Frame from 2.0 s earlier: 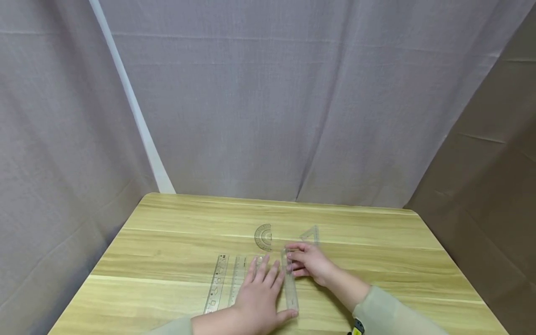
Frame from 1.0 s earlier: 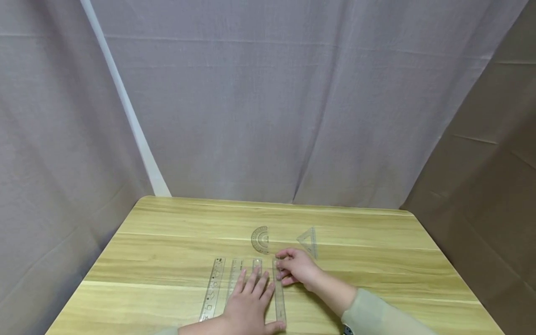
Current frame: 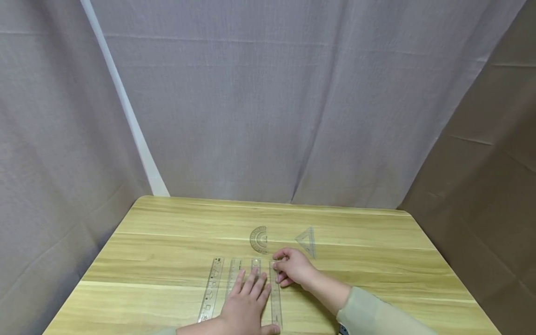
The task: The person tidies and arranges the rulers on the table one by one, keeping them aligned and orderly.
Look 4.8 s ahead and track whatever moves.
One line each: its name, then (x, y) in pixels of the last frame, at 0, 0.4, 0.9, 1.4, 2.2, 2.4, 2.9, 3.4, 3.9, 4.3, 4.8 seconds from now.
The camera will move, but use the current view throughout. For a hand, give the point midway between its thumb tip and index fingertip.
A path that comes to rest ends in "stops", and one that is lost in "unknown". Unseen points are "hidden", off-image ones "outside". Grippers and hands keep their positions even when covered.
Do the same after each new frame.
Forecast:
right hand: (281, 262) (282, 262) (283, 264) (284, 265) (285, 266) (285, 266) (285, 264) (288, 259) (296, 256) (306, 258) unknown

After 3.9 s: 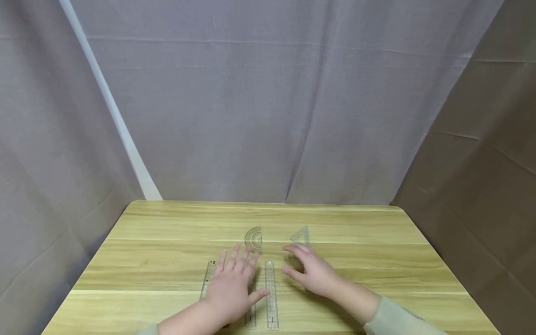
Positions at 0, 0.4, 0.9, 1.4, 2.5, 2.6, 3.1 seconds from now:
left hand: (272, 269) (270, 265) (270, 264) (279, 259) (302, 247) (304, 247) unknown

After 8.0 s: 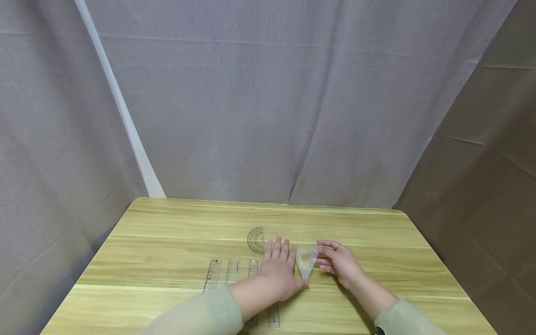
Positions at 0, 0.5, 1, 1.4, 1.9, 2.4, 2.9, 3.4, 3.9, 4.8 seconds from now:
clear triangular set square: (306, 259) (306, 271) (306, 277) (306, 278) (306, 279) (305, 280) stops
left hand: (311, 262) (311, 274) (311, 280) unknown
right hand: (326, 244) (328, 253) (328, 259) (327, 262) (327, 265) (329, 270) (331, 274) (332, 279) (332, 285) (334, 292)

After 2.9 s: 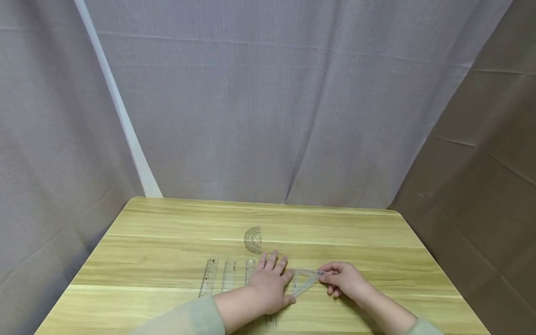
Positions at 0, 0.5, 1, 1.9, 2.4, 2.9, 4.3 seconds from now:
right hand: (327, 273) (328, 279) (329, 284) (330, 291) (330, 291) (327, 286) (310, 262)

